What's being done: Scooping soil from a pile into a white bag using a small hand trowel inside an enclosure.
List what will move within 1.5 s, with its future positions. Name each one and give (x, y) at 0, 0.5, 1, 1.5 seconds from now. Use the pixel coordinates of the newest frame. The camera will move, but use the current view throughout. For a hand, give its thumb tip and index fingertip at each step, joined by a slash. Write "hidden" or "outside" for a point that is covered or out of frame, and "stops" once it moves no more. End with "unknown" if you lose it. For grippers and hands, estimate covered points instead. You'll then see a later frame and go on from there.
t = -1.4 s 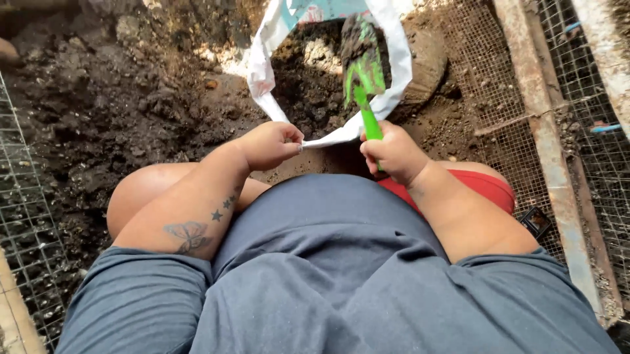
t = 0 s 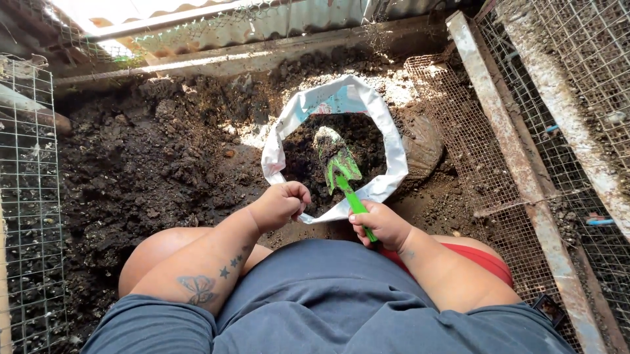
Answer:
left hand: (294, 207)/(308, 203) (294, 219)/(309, 215) (284, 237)/(298, 235) (279, 237)/(296, 237)
right hand: (349, 220)/(350, 216) (351, 224)/(351, 220) (353, 228)/(352, 222) (353, 228)/(358, 227)

